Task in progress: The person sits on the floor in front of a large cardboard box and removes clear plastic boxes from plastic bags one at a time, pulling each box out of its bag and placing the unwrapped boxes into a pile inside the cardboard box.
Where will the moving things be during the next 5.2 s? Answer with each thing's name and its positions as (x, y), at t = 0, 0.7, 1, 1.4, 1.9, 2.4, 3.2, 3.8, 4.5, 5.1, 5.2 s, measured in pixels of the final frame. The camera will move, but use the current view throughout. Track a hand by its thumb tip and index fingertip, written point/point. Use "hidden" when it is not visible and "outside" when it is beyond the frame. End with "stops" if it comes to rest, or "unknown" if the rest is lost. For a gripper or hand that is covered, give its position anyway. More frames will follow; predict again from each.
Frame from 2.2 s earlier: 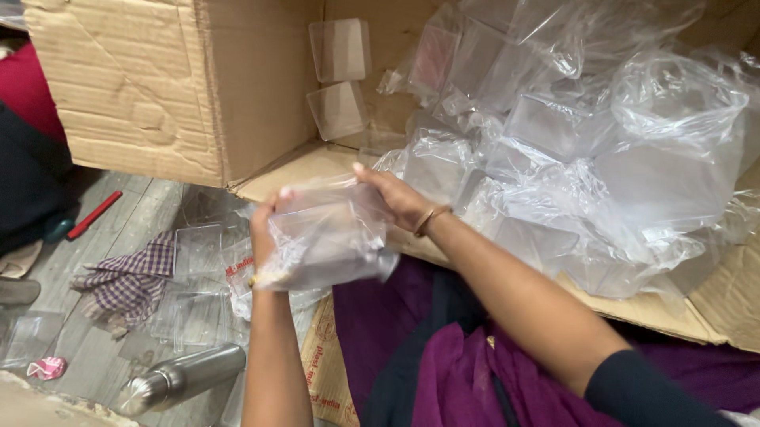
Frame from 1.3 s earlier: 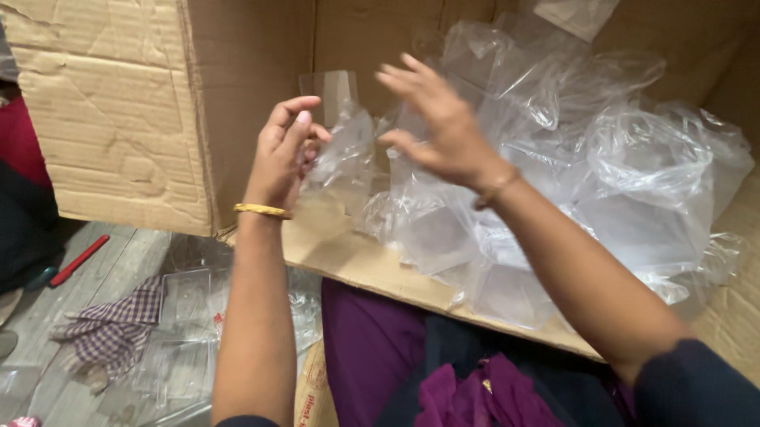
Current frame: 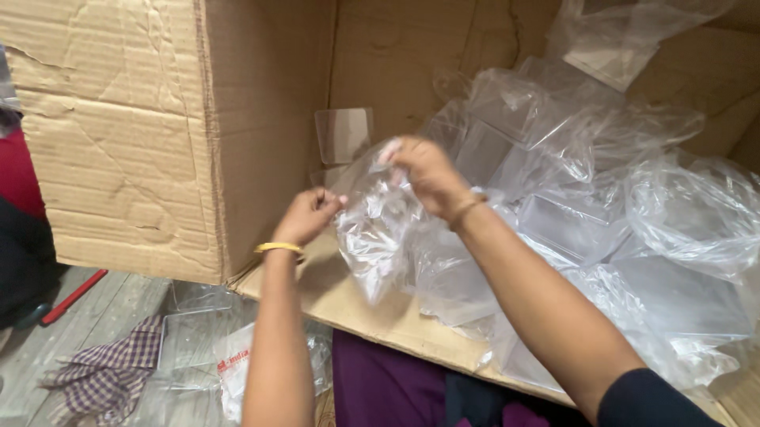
clear plastic bag: (378, 225) (392, 272) (388, 279) (346, 247) (230, 299) (273, 298) (273, 293) (281, 295) stops
clear plastic box: (336, 180) (336, 180) (336, 180) (370, 227) (376, 236) (359, 224) (372, 249) (395, 173) (384, 197) (381, 205) (379, 203)
left hand: (342, 200)/(333, 210) (356, 216)/(365, 225) (356, 217)/(361, 224) (288, 218)/(287, 202) (273, 216)/(257, 203) (372, 223)/(345, 206) (296, 194)/(320, 179) (323, 197)/(364, 192) (341, 204)/(371, 200) (352, 204)/(378, 202) (352, 205)/(375, 203)
right hand: (395, 159)/(391, 169) (391, 229)/(379, 218) (389, 226)/(376, 217) (385, 215)/(383, 200) (376, 248)/(374, 218) (379, 193)/(380, 174) (382, 278)/(375, 253) (423, 165)/(415, 140) (388, 241)/(390, 147) (390, 245)/(388, 159) (390, 244)/(389, 158)

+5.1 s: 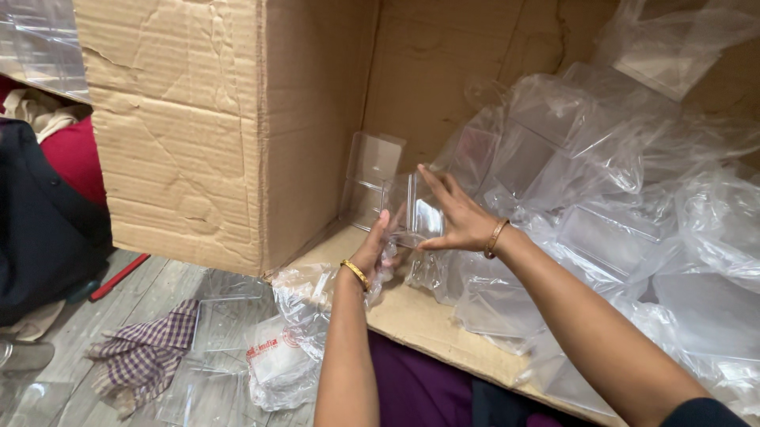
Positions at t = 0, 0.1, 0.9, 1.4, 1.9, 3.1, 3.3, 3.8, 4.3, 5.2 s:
clear plastic bag: (311, 299) (310, 298) (313, 300) (308, 297) (325, 273) (387, 248) (383, 256) (419, 224) (430, 209) (398, 243)
clear plastic box: (416, 209) (413, 207) (415, 216) (386, 204) (374, 228) (374, 228) (374, 228) (388, 253) (403, 236) (410, 244)
left hand: (383, 208)/(408, 206) (383, 209)/(405, 207) (387, 212)/(410, 209) (356, 206)/(349, 188) (344, 204)/(362, 193) (348, 200)/(347, 200) (345, 208)/(354, 209) (353, 222)/(351, 230) (338, 188)/(351, 193) (366, 196)/(369, 202)
right hand: (420, 250)/(421, 164) (419, 249)/(422, 163) (416, 255)/(421, 174) (387, 232)/(401, 180) (381, 222)/(373, 203) (403, 209)/(386, 196) (401, 206)/(391, 202) (408, 203)/(394, 214) (415, 186)/(395, 200) (425, 195)/(400, 213)

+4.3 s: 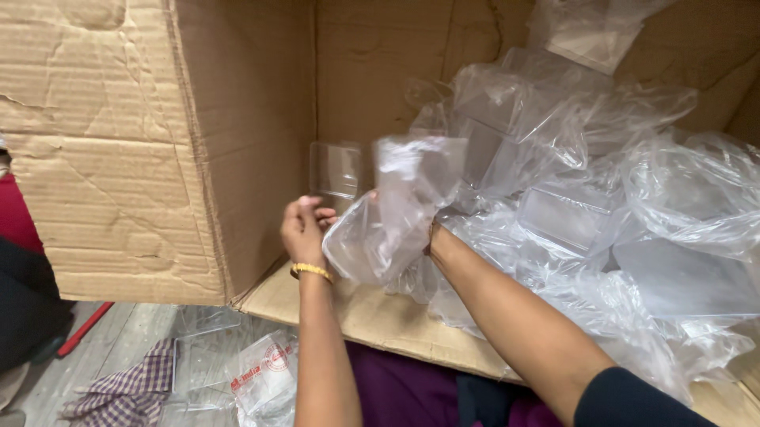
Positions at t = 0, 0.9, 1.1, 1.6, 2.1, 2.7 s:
clear plastic bag: (398, 208) (371, 246) (363, 304) (652, 116) (673, 134) (673, 134)
clear plastic box: (368, 241) (380, 247) (380, 320) (639, 141) (657, 163) (657, 163)
clear plastic box: (335, 170) (335, 170) (335, 170) (335, 170) (339, 170) (395, 165)
clear plastic box: (334, 211) (334, 211) (334, 211) (334, 216) (349, 223) (350, 203)
left hand: (301, 200)/(316, 202) (331, 204)/(335, 209) (365, 200)/(366, 200) (340, 205)/(300, 191) (353, 208)/(321, 195) (337, 183)/(317, 168)
right hand: (379, 187)/(362, 203) (387, 195)/(367, 216) (361, 251)/(351, 250) (635, 77)/(685, 91) (347, 169)/(351, 129) (423, 155)/(416, 121)

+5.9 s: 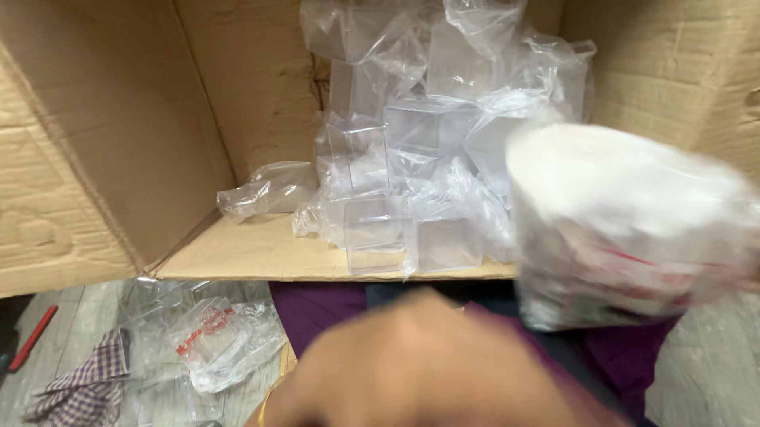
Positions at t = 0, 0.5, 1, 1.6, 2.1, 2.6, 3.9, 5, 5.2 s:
printed pack of milk bags: (623, 225) (570, 244) (579, 255) (582, 256) (579, 254) (581, 253) (573, 243) stops
left hand: (495, 403)/(542, 345) (451, 217)/(447, 182) (522, 235)/(524, 212) (540, 233)/(551, 227) (521, 262)/(533, 250) (568, 209)/(555, 142) (434, 162)/(450, 160) (411, 228)/(408, 213) (406, 222)/(402, 210)
right hand: (686, 240)/(691, 225) (618, 205)/(615, 184) (594, 203)/(580, 185) (572, 240)/(556, 200) (577, 168)/(577, 149) (556, 179)/(568, 173) (383, 74)/(372, 77) (382, 394)/(363, 388) (385, 395)/(367, 387)

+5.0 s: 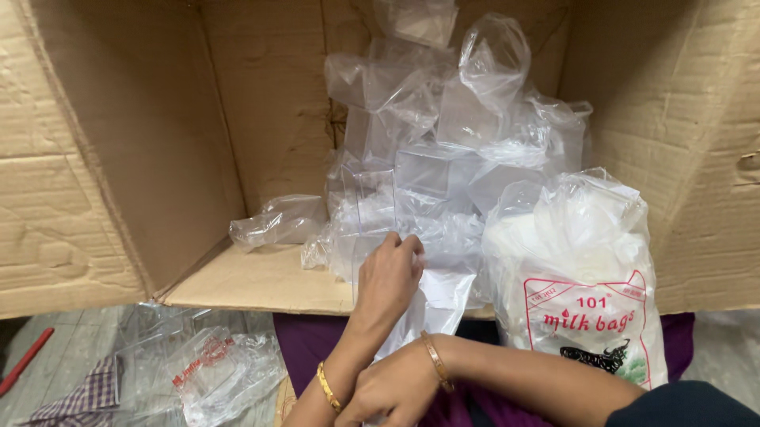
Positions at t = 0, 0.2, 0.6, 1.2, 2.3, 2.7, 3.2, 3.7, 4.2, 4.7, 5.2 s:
clear plastic box: (368, 199) (368, 199) (368, 199) (368, 199) (368, 199) (368, 199) (368, 199) (370, 219) (371, 277) (376, 278) (378, 355)
bunch of clear plastic bags: (422, 311) (421, 309) (407, 333) (366, 312) (353, 291) (335, 315) stops
clear plastic bag: hidden hidden hidden hidden (381, 258) (379, 293) (376, 244) (446, 242) (435, 285) (423, 261) (373, 331)
left hand: (418, 265)/(416, 251) (414, 260)/(410, 248) (411, 268)/(403, 245) (366, 249)/(372, 248) (353, 216)/(352, 226) (314, 221)/(328, 236) (340, 176)/(335, 181) (315, 208)/(328, 208) (325, 269)/(339, 268) (336, 255)/(350, 246) (358, 221)/(367, 222)
right hand: outside outside (393, 271)/(389, 229) (386, 266)/(392, 262) (408, 226)/(402, 225) (421, 220)/(411, 234) (400, 179)/(398, 168) (423, 192)/(416, 170) (401, 234)/(396, 230) (415, 238)/(400, 232) (379, 263)/(365, 278)

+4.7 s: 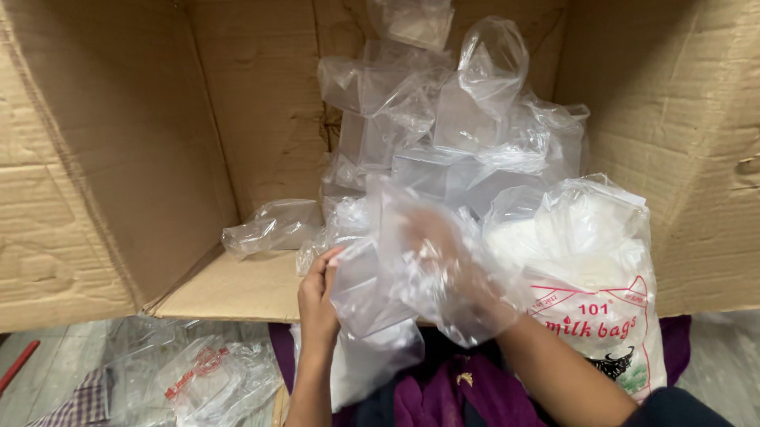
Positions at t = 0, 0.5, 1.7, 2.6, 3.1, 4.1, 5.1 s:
clear plastic box: (374, 285) (378, 364) (519, 113) (519, 113) (519, 113) (519, 113) hidden
clear plastic box: hidden hidden hidden (381, 289) (351, 277) (315, 295) (558, 119)
bunch of clear plastic bags: (368, 362) (368, 362) (355, 292) (319, 369) (319, 369) (319, 369) (324, 299)
clear plastic bag: (422, 267) (372, 340) (525, 92) (525, 92) (525, 92) (525, 92) hidden
clear plastic bag: hidden hidden (368, 256) (377, 307) (353, 339) (323, 322) (563, 126)
left hand: (333, 261)/(346, 251) (355, 226)/(364, 227) (349, 229)/(354, 219) (352, 261)/(339, 270) (305, 285)/(308, 263) (254, 280)/(278, 279) (333, 188)/(339, 184)
right hand: (413, 243)/(397, 236) (377, 270)/(362, 285) (385, 234)/(382, 230) (421, 253)/(411, 245) (395, 292)/(374, 257) (342, 247)/(326, 230) (633, 113)/(602, 100)

